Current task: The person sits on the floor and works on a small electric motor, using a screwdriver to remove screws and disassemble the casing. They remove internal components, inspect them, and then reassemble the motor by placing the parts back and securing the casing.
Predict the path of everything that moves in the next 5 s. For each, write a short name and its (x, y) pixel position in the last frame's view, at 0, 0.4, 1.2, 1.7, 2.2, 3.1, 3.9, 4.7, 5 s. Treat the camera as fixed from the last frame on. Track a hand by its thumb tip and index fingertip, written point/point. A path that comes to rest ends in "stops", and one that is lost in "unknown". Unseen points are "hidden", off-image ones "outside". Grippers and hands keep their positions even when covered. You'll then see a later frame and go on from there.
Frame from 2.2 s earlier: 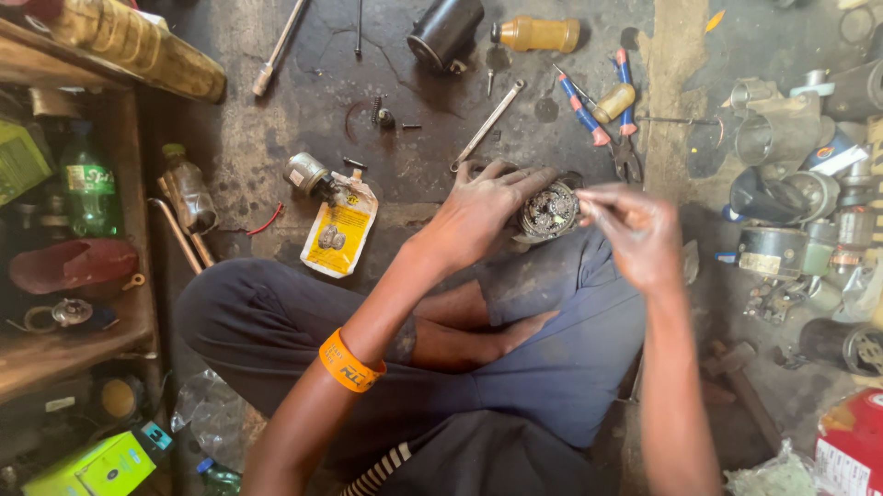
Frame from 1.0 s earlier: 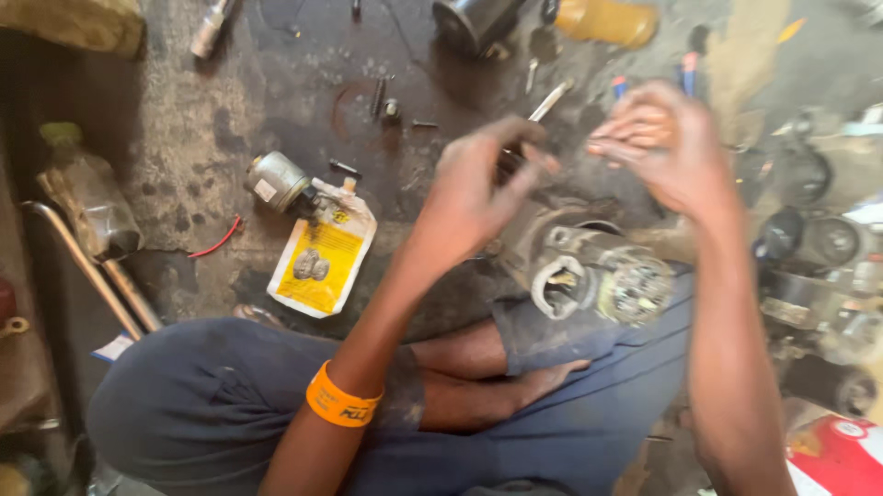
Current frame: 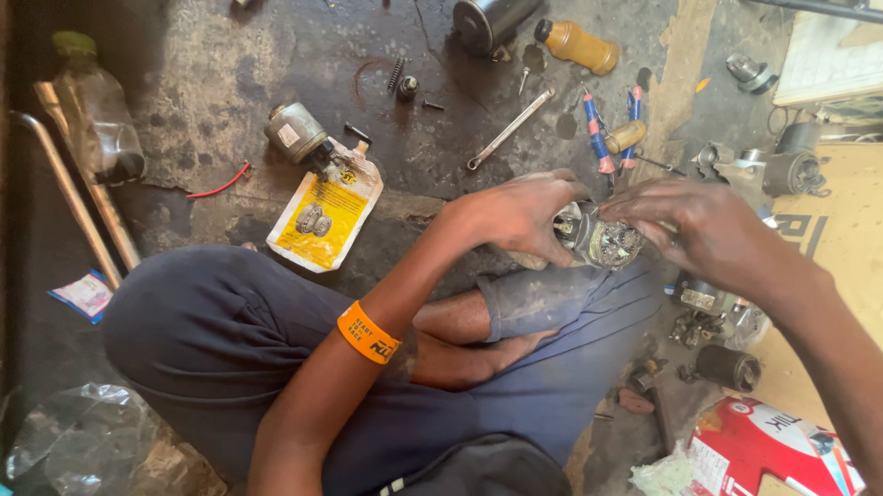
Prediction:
round black notched cover plate: hidden hidden hidden hidden hidden hidden (546, 391) (747, 382) (775, 391)
left hand: (564, 265)/(589, 189) (562, 263)/(597, 190) (576, 267)/(615, 200) (411, 169)/(394, 142) (393, 150)/(400, 122) (481, 351)/(471, 327) (565, 392)/(555, 367) (560, 270)/(541, 183) (561, 270)/(580, 180)
right hand: (634, 229)/(607, 210) (650, 254)/(604, 212) (661, 263)/(668, 217) (607, 132)/(604, 115) (687, 223)/(687, 215) (547, 206)/(547, 179) (533, 419)/(545, 371) (799, 440)/(735, 329) (834, 450)/(770, 339)

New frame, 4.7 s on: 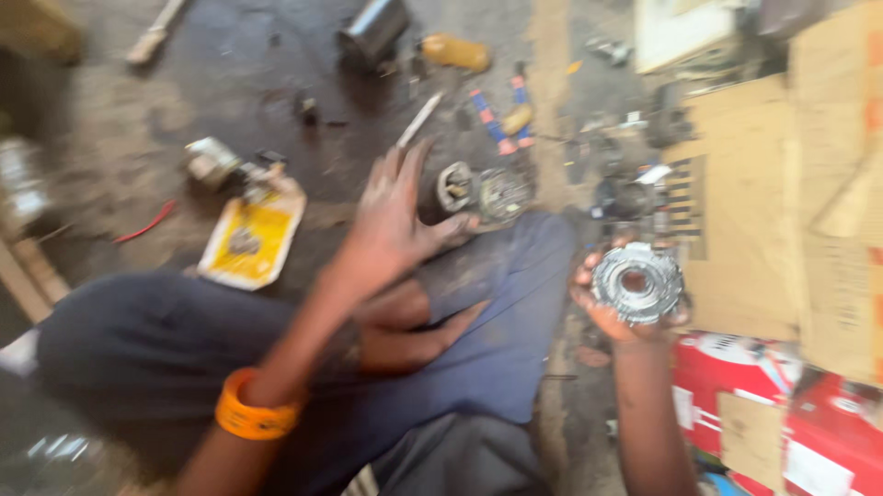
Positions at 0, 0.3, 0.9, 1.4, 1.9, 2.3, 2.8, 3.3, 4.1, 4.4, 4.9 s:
round black notched cover plate: (636, 284) (660, 285) (513, 195) (511, 196) (509, 200) (513, 198) (515, 199) (522, 197) (515, 201) (515, 198) (520, 204)
left hand: (463, 227)/(428, 157) (470, 231)/(466, 151) (478, 227)/(472, 159) (483, 225)/(474, 158) (480, 227)/(470, 159) (479, 225)/(472, 157) (480, 224)/(477, 152) (487, 222)/(482, 146) (486, 224)/(478, 147) (484, 228)/(477, 157) (477, 236)/(475, 170)
right hand: (683, 318)/(618, 243) (712, 319)/(645, 243) (515, 228)/(504, 170) (518, 232)/(504, 163) (510, 233)/(497, 175) (519, 229)/(501, 184) (527, 229)/(502, 191) (540, 227)/(505, 197) (529, 238)/(506, 179) (512, 229)/(508, 163) (521, 234)/(514, 169)

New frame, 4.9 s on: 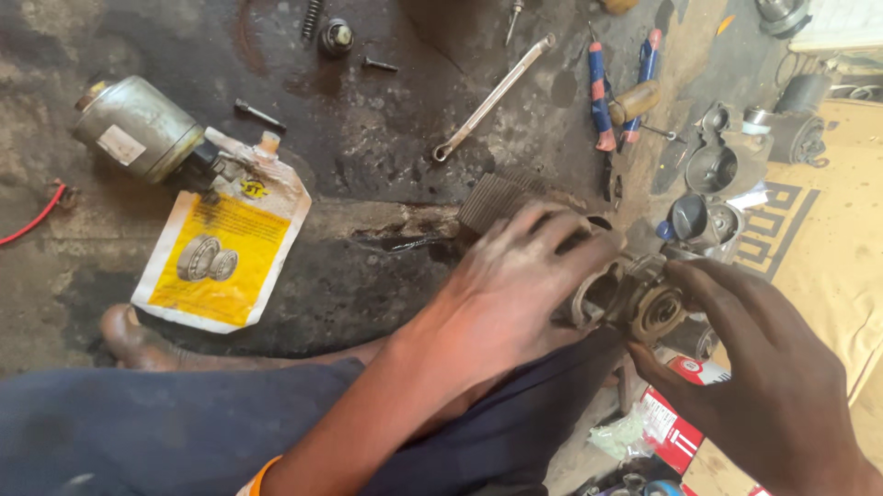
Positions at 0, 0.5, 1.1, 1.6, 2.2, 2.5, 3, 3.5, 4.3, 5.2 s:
grey metal starter motor housing: (617, 289) (612, 293) (612, 293) (612, 293) (612, 293) (612, 293) (612, 293) (612, 293) (590, 282) (598, 286)
round black notched cover plate: (660, 311) (753, 396) (598, 480) outside outside outside outside (656, 467) (655, 315) (647, 310)
left hand: (582, 340)/(610, 242) (617, 370)/(620, 235) outside/(596, 426) outside/(640, 471) outside outside outside/(633, 464) outside/(621, 376) (561, 328)/(580, 266) (570, 341)/(588, 277)
right hand: (641, 347)/(674, 261) (673, 401)/(714, 315) outside/(685, 443) outside outside outside outside outside/(686, 429) (629, 363)/(685, 274) (634, 354)/(676, 272)

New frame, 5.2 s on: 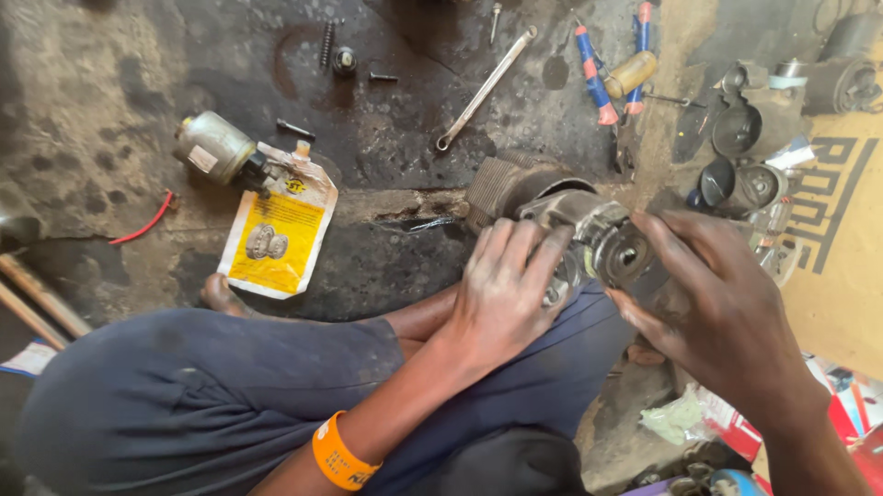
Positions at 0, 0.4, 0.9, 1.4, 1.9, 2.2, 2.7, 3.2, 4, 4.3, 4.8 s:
round black notched cover plate: (625, 255) (635, 258) (634, 261) (638, 268) (633, 258) (632, 261) (634, 260) (636, 297) (623, 333) (651, 286) (631, 249)
left hand: (564, 291)/(566, 228) (570, 292)/(571, 230) (570, 296)/(572, 231) (570, 294)/(572, 231) (570, 295)/(571, 232) (570, 297)/(572, 233) (569, 297)/(572, 234) (620, 310)/(596, 251) (610, 382)/(596, 337) (602, 364)/(599, 321) (579, 322)/(568, 236)
right hand: (622, 297)/(644, 215) (631, 301)/(643, 217) (630, 304)/(637, 226) (634, 307)/(647, 224) (622, 302)/(651, 216) (622, 306)/(640, 217) (629, 304)/(646, 215) (640, 334)/(635, 268) (608, 375)/(650, 291) (631, 326)/(675, 243) (614, 290)/(653, 203)

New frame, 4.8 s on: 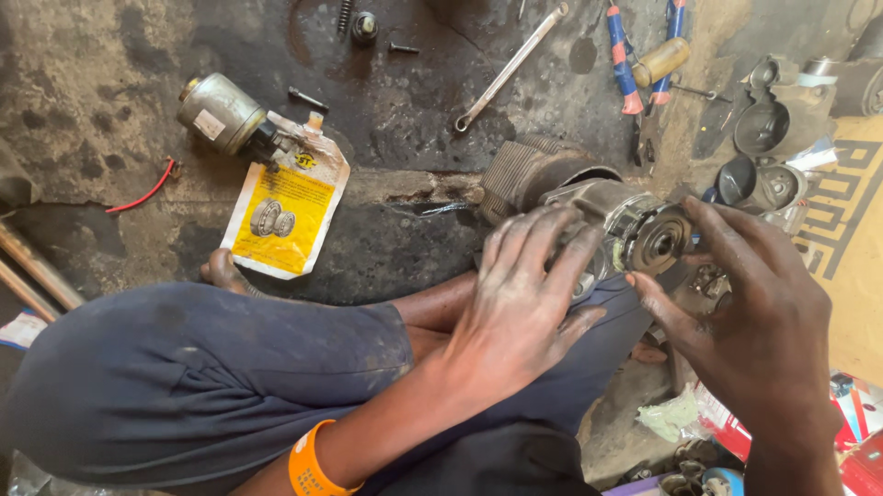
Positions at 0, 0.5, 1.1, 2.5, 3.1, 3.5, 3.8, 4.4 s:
grey metal starter motor housing: (607, 225) (609, 228) (608, 228) (613, 228) (610, 228) (610, 236) (606, 243) (593, 235)
round black notched cover plate: (660, 242) (667, 248) (660, 250) (665, 264) (666, 270) (669, 280) (663, 298) (638, 273)
left hand: (598, 317)/(594, 226) (583, 292)/(593, 232) (582, 289)/(595, 233) (578, 299)/(595, 240) (574, 291)/(596, 237) (603, 296)/(626, 258) (614, 295)/(623, 268) (564, 301)/(611, 260)
right hand: (637, 285)/(688, 195) (645, 293)/(687, 205) (647, 295)/(681, 209) (651, 304)/(692, 219) (657, 319)/(691, 231) (665, 329)/(688, 245) (674, 330)/(688, 266) (632, 320)/(664, 242)

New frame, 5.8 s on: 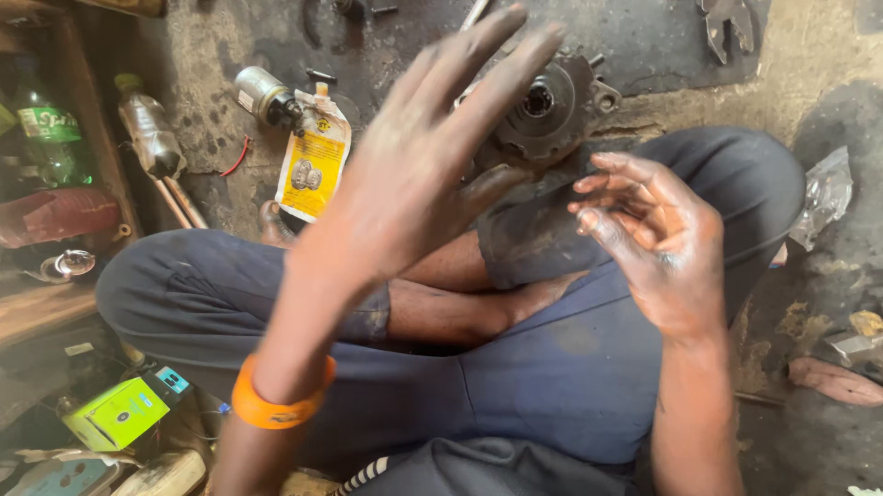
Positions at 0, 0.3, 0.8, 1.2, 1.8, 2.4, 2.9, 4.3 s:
grey metal starter motor housing: (535, 107) (535, 107) (535, 107) (535, 107) (535, 107) (535, 107) (535, 107) (551, 97)
round black notched cover plate: hidden hidden hidden hidden (586, 72) (565, 125) (567, 128) (598, 82)
left hand: (520, 177)/(543, 38) (547, 114)/(592, 68) (554, 113)/(573, 77) (561, 106)/(579, 70) (617, 91)/(539, 54) (526, 125)/(550, 79) (519, 135)/(542, 89) (492, 119)/outside
right hand: (584, 220)/(597, 159) (594, 210)/(603, 163) (597, 207)/(603, 186) (598, 203)/(600, 180) (555, 197)/(630, 46) (589, 206)/(604, 17) (583, 218)/(607, 46) (648, 146)/(561, 26)

